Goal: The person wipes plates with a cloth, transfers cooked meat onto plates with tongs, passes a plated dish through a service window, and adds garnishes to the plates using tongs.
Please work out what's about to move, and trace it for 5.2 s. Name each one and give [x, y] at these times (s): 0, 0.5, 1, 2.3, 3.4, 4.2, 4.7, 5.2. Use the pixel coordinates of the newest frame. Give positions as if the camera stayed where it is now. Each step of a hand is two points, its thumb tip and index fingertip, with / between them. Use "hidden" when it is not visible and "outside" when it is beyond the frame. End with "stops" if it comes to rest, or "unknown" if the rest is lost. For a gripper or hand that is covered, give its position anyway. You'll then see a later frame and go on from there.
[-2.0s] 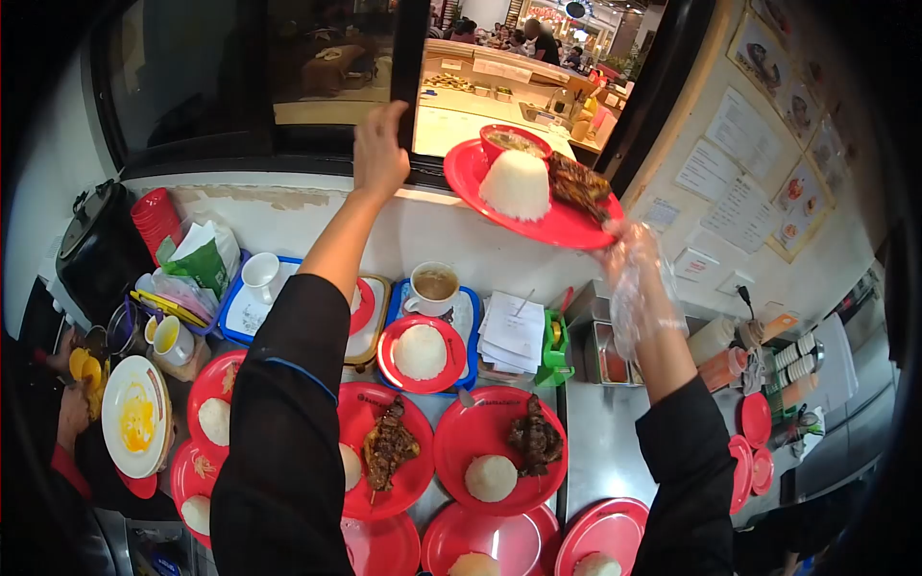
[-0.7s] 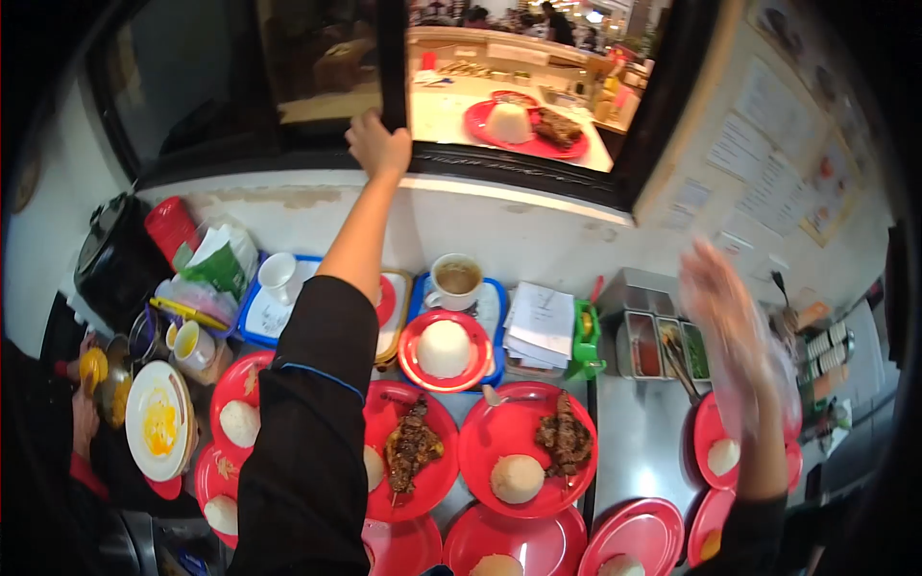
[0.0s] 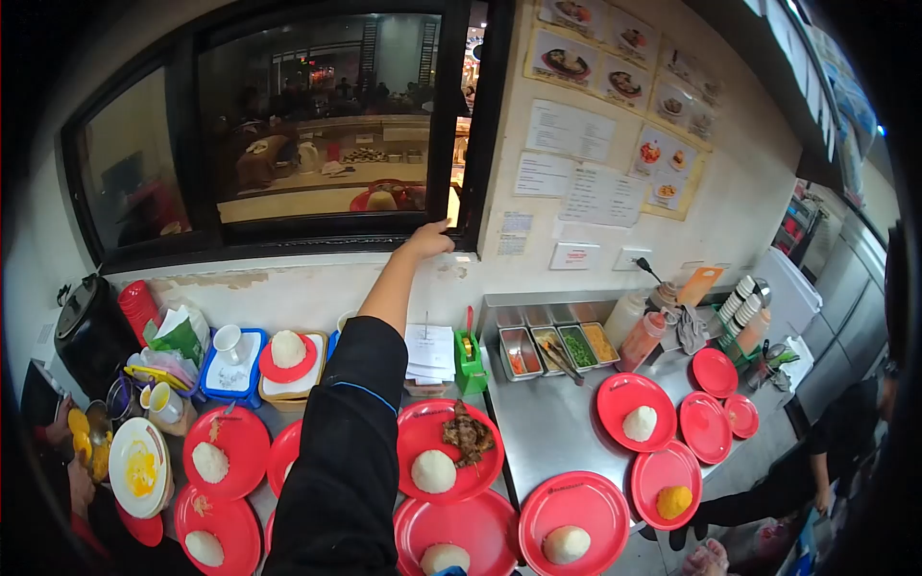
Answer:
black-framed sliding window pane: [329, 122] [335, 192] stops
white paper order slip: hidden hidden hidden outside [414, 524] [411, 484] [435, 487] [441, 282]
red pen: [470, 320] [470, 320] [470, 320] [470, 320] [481, 299] [441, 564] [540, 512] [606, 453]
left hand: [449, 245]/[442, 215] [643, 571]/[655, 544] [673, 524]/[672, 485] outside [376, 500]/[380, 482] [384, 523]/[376, 485] [395, 485]/[377, 443] [437, 297]/[427, 279]
right hand: [711, 549]/[717, 535] [812, 429]/[785, 419] [865, 257]/[842, 232] outside [469, 309]/[476, 309] [408, 543]/[405, 534] [495, 486]/[495, 479] [586, 441]/[585, 439]

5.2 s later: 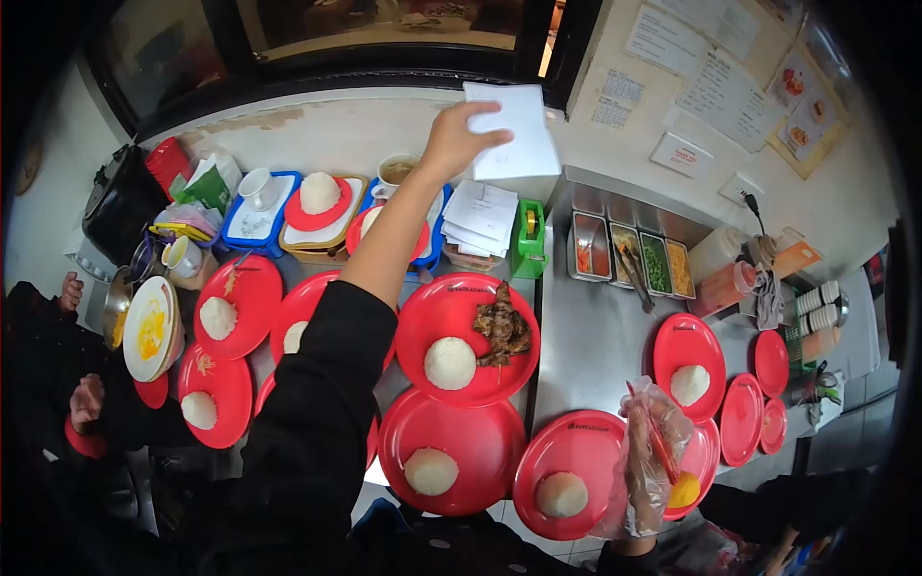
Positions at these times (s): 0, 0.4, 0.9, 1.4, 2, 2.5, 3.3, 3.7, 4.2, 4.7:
white paper order slip: [511, 132] [489, 201] stops
red pen: [655, 435] [612, 262] [530, 188] stops
large round red plate: hidden hidden hidden hidden hidden hidden [677, 502] [637, 558] outside outside
grey cloth: [768, 295] [768, 295] [768, 295] [768, 295] [768, 295] [768, 295] [770, 315] [763, 314] [760, 423] outside
left hand: [502, 149]/[493, 125] [489, 219]/[480, 179] [428, 405]/[417, 368] [596, 569]/[597, 553] [670, 520]/[670, 512] [702, 430]/[694, 425] [656, 535]/[651, 528] outside outside outside
right hand: [639, 404]/[638, 400] [588, 254]/[592, 250] [541, 202]/[552, 208] [739, 463]/[743, 462] [786, 481]/[787, 480] [804, 399]/[803, 396] [778, 319]/[778, 299] [769, 312]/[768, 293] [799, 419]/[796, 393] outside

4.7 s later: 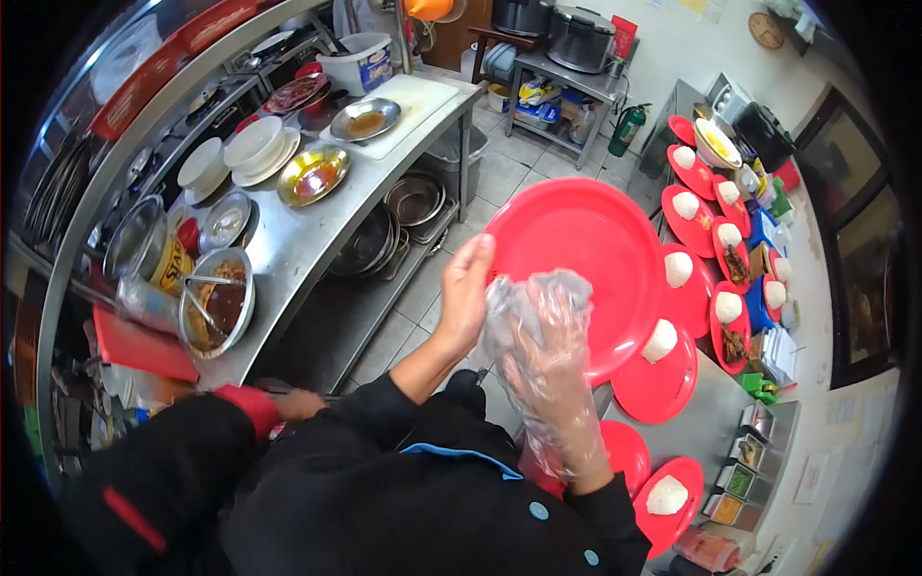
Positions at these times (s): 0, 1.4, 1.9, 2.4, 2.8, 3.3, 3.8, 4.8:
large round red plate: [573, 281] [694, 317] [723, 386] [712, 409] stops
grey cloth: [536, 310] [634, 419] [584, 510] [502, 515] [516, 457] [518, 452] [476, 441] outside
left hand: [493, 237]/[514, 234] [671, 230]/[681, 265] [732, 342]/[738, 340] [720, 370]/[727, 366] [714, 362]/[727, 359] [706, 345]/[712, 343] [710, 396]/[715, 399] outside
right hand: [532, 344]/[523, 300] [617, 404]/[643, 414] [430, 575]/[452, 560] [456, 494]/[462, 486] [532, 449]/[538, 452] [542, 455]/[553, 463] [489, 451]/[484, 457] outside

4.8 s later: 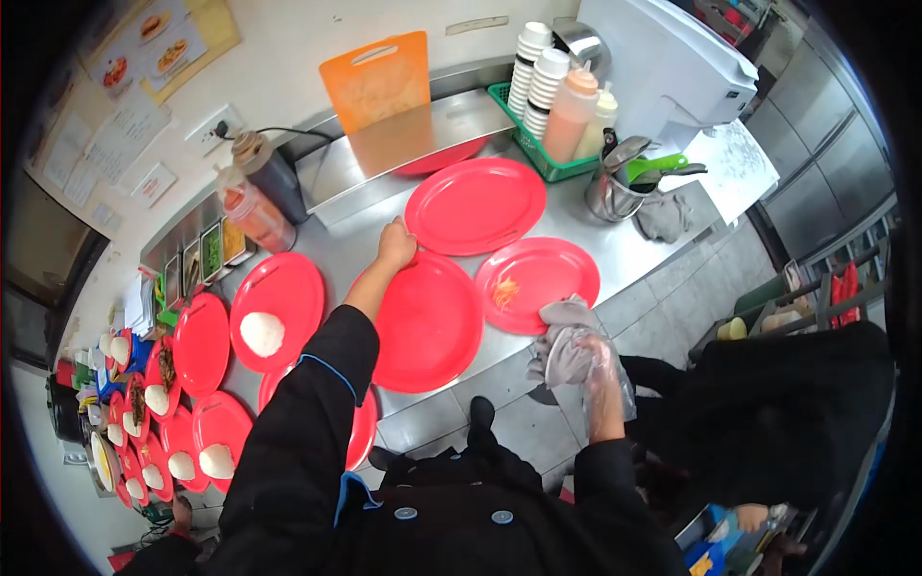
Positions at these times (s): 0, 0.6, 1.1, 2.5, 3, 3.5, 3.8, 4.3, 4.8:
grey cloth: [566, 343] [608, 331] [519, 359] [587, 315] [546, 370] [478, 448] outside [366, 467] [375, 494]
large round red plate: [418, 321] [418, 321] [390, 289] [364, 273] stops
small red plate with shredded garnish: [537, 284] [585, 265] stops
large round red plate: hidden hidden hidden hidden hidden [383, 500] outside [396, 526] [320, 519]
left hand: [416, 236]/[406, 219] [435, 323]/[427, 339] [385, 345]/[403, 351] [440, 364]/[434, 359] [424, 367]/[415, 363] [364, 522]/[357, 521] outside outside/[329, 553] outside/[274, 561]
right hand: [583, 343]/[574, 331] [623, 324]/[608, 314] [530, 360]/[513, 340] [599, 296]/[594, 289] [534, 361]/[525, 347] [442, 453]/[417, 430] outside [348, 476]/[304, 448] [385, 504]/[341, 512]

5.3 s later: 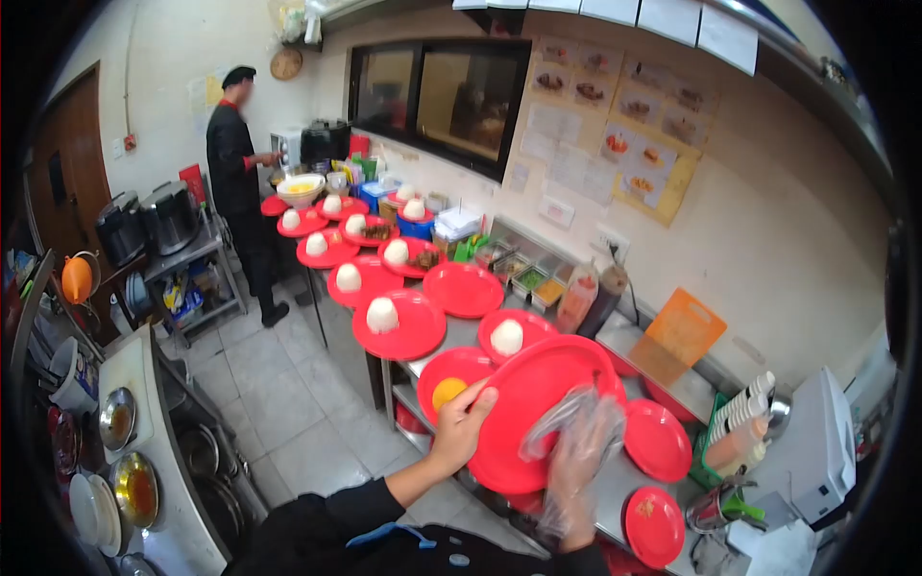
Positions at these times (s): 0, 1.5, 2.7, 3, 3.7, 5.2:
grey cloth: [573, 425] [579, 530] [601, 532] [702, 438] [685, 376] [685, 376]
large round red plate: [545, 415] [542, 471] [555, 454] stops
metal tongs: hidden [516, 270] [516, 270] [516, 270] [507, 260] [511, 251]
left hand: [492, 393]/[495, 379] [509, 466]/[506, 454] [502, 479]/[497, 463] [430, 493]/[431, 491] [351, 481]/[349, 483] [337, 421]/[337, 427]
right hand: [561, 435]/[578, 406] [604, 509]/[607, 507] [621, 494]/[627, 490] [692, 422]/[705, 414] [512, 264]/[520, 270] [521, 253]/[526, 255]

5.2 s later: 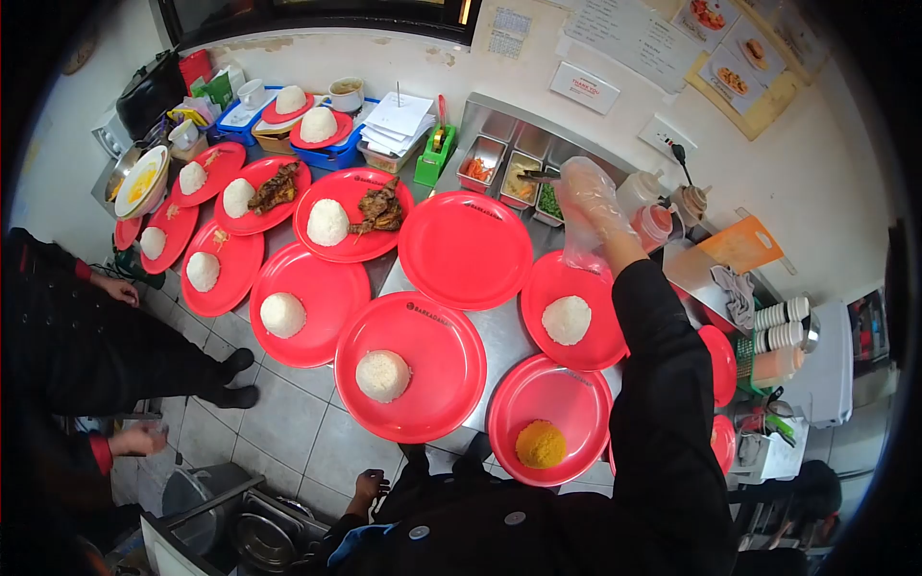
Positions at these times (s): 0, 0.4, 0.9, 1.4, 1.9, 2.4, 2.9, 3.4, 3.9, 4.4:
metal tongs: [542, 176] [532, 186] [546, 172] [532, 187] [546, 176] [649, 245] [584, 400] [595, 397] stops
pinch of shredded pickled garnish: hidden hidden hidden hidden hidden [613, 233] [563, 396] stops
left hand: [381, 471]/[383, 472] [380, 478]/[381, 479] [383, 472]/[383, 473] [383, 474]/[384, 475] [384, 471]/[385, 472] [389, 467]/[390, 468] [398, 462]/[397, 461] stops
right hand: [564, 181]/[571, 180] [560, 186]/[562, 184] [560, 177]/[575, 175] [548, 186]/[549, 184] [567, 175]/[578, 176] [697, 279]/[695, 266] [610, 421]/[619, 404] [617, 417]/[626, 403] [621, 425]/[631, 410] [619, 431]/[628, 413]

